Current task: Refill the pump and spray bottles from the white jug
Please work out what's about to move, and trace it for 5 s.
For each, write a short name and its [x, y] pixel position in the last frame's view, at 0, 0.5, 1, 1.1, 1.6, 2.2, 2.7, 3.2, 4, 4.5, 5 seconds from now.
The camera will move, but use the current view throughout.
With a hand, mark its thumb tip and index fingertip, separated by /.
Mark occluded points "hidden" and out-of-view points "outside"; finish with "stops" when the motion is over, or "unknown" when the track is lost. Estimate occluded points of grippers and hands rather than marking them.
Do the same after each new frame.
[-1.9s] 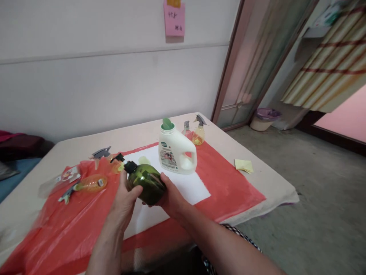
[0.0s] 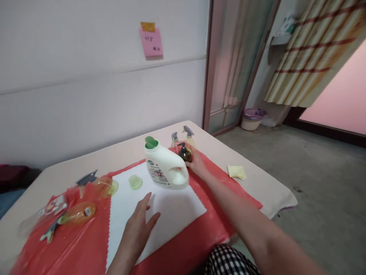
ribbed yellow spray bottle: [80, 213] [80, 213] [80, 213] [80, 213] [78, 219] [65, 222] [128, 234] [139, 218] [125, 232] [124, 240] [147, 202]
grey trigger spray head: [50, 231] [50, 231] [50, 231] [50, 231] [50, 231] [35, 237] [118, 185] [117, 196] [91, 221] [84, 228] [4, 269]
left hand: [155, 211]/[150, 194] [154, 221]/[152, 205] [87, 216]/[71, 212] [88, 217]/[74, 210] [84, 218]/[75, 219] [73, 219]/[65, 210] [149, 266]/[149, 251] [134, 202]/[130, 195] [113, 213]/[115, 215] [108, 216]/[112, 221] [37, 230]/[47, 235]
right hand: [185, 160]/[191, 149] [139, 206]/[144, 184] [136, 221]/[142, 204] [134, 224]/[141, 208] [135, 226]/[141, 211] [135, 223]/[139, 213] [131, 222]/[122, 220] [131, 231]/[134, 198] [124, 256]/[130, 213] [128, 261]/[124, 222] [145, 216]/[151, 194]

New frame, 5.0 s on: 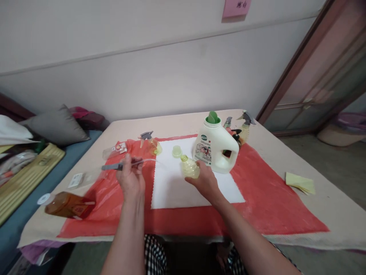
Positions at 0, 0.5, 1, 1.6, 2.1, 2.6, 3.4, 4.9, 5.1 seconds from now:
ribbed yellow spray bottle: [190, 169] [186, 175] [183, 176] [183, 176] [178, 171] [182, 172] [179, 175] stops
grey trigger spray head: [115, 167] [161, 161] [161, 166] stops
white detergent jug: [215, 146] [215, 146] [215, 146] [215, 146] [213, 145] [236, 152] [247, 161] [243, 161] [242, 161]
left hand: [131, 153]/[133, 159] [167, 170]/[165, 166] [175, 176]/[173, 161] [188, 183]/[180, 164] [181, 177]/[176, 164] [185, 178]/[181, 167] [208, 169]/[205, 169] [193, 160]/[198, 161] [193, 160]/[198, 160]
right hand: [187, 178]/[194, 164] [184, 183]/[189, 169] [183, 186]/[182, 171] [221, 156]/[222, 153] [224, 140]/[222, 138] [248, 142]/[241, 138] [223, 159]/[239, 137] [211, 164]/[220, 141] [211, 164]/[219, 140]

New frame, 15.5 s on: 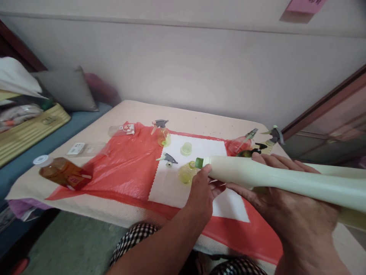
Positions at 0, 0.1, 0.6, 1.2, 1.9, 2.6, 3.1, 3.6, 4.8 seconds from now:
grey trigger spray head: [169, 159] [169, 159] [169, 159] [169, 159] [169, 159] [169, 159] [169, 159] [169, 159] [156, 130]
white detergent jug: [286, 183] [286, 183] [286, 183] [285, 183] [285, 182] [279, 180] [264, 166] hidden [232, 150]
left hand: [209, 165]/[214, 165] [209, 165]/[214, 165] [209, 164]/[214, 165] [209, 164]/[215, 165] [208, 164]/[213, 165] [212, 166]/[215, 169] [193, 155]/[190, 153] [172, 148]/[169, 148] [162, 139]/[155, 130]
right hand: [233, 177]/[250, 150] [233, 177]/[250, 150] [232, 178]/[250, 152] [233, 177]/[250, 151] [232, 178]/[250, 151] [235, 175]/[258, 157] [296, 166]/[276, 170] unknown

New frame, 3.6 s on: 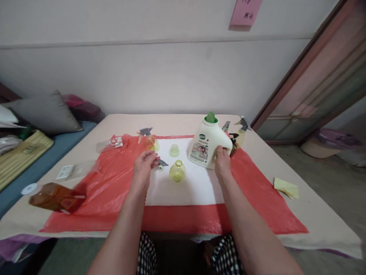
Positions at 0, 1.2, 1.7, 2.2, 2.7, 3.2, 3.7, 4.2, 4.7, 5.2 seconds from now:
ribbed yellow spray bottle: [177, 172] [175, 171] [173, 175] [177, 170] [180, 168] [180, 169] [182, 170] [185, 184] [182, 181] [185, 184]
grey trigger spray head: [162, 163] [140, 140] [131, 136] [171, 143] [167, 144] [165, 145] [166, 145] [171, 144] [168, 144] [165, 147]
left hand: [157, 153]/[155, 153] [147, 147]/[139, 140] [141, 146]/[131, 141] [173, 153]/[166, 144] [173, 152]/[167, 146] [170, 152]/[161, 141] [172, 153]/[165, 142] [171, 154]/[166, 141] [167, 150]/[168, 150] [167, 150]/[175, 152]

